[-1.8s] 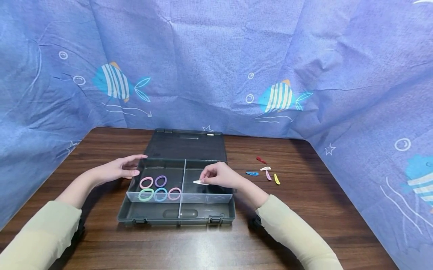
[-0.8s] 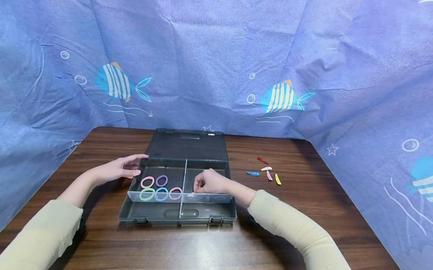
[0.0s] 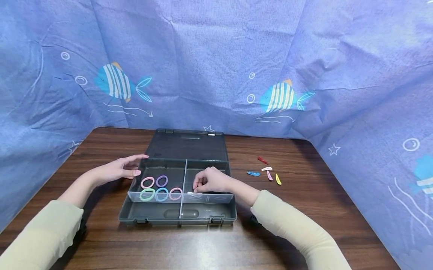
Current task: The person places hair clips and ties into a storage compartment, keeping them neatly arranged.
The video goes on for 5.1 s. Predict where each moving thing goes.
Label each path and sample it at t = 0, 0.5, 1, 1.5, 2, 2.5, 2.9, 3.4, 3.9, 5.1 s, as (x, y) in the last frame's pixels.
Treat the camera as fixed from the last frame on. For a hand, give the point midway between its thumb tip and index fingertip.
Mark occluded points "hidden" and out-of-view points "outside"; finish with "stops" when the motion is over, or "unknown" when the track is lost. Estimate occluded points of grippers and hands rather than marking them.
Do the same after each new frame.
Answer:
right hand: (194, 192) (202, 185) (215, 180) (238, 169) (251, 166) (252, 169) (254, 173) (254, 175) (254, 175) (248, 169)

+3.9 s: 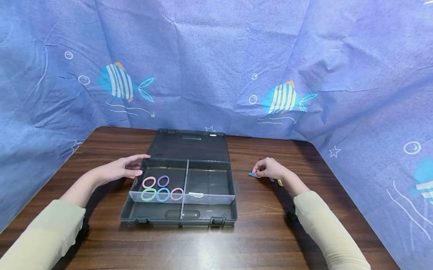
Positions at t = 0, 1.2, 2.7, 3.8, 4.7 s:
blue hair clip: (254, 175) (249, 170) (210, 166) (196, 186) (196, 187)
right hand: (255, 176) (250, 170) (211, 166) (196, 186) (197, 186)

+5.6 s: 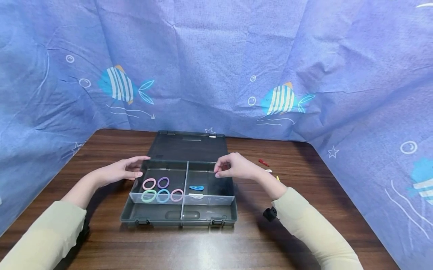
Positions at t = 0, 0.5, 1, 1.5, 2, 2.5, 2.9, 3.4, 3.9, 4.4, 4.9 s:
right hand: (216, 176) (239, 169) (257, 163) (264, 159) (265, 160) (264, 162) (263, 164) (264, 164) (263, 164) (259, 162) (257, 157)

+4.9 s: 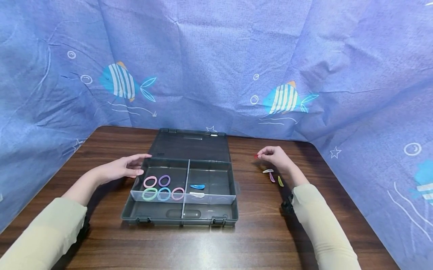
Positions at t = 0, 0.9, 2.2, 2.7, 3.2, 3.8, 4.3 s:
red hair clip: (258, 157) (246, 149) (210, 158) (200, 169) (197, 178) stops
right hand: (259, 157) (247, 149) (211, 158) (202, 170) (199, 177) stops

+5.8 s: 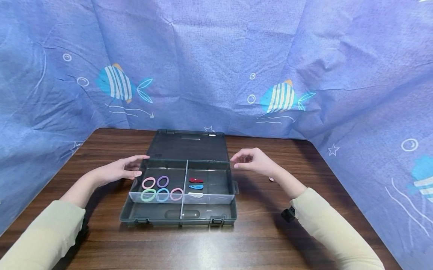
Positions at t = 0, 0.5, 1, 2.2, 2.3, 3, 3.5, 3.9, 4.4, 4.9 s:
cream hair clip: (266, 169) (266, 169) (266, 169) (266, 170) (266, 170) (265, 167) (264, 166) (263, 164) (258, 156) (253, 152)
right hand: (233, 165) (253, 164) (263, 164) (268, 170) (268, 170) (267, 168) (266, 167) (264, 164) (259, 156) (254, 152)

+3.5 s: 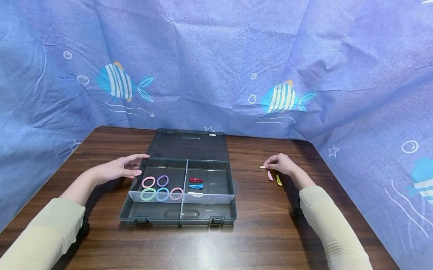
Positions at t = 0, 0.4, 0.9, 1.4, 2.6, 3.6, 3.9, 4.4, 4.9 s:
cream hair clip: (265, 167) (263, 164) (259, 156) (254, 152) (229, 162) (217, 185) (218, 190) stops
right hand: (266, 167) (264, 164) (259, 156) (254, 152) (230, 162) (217, 185) (218, 191) stops

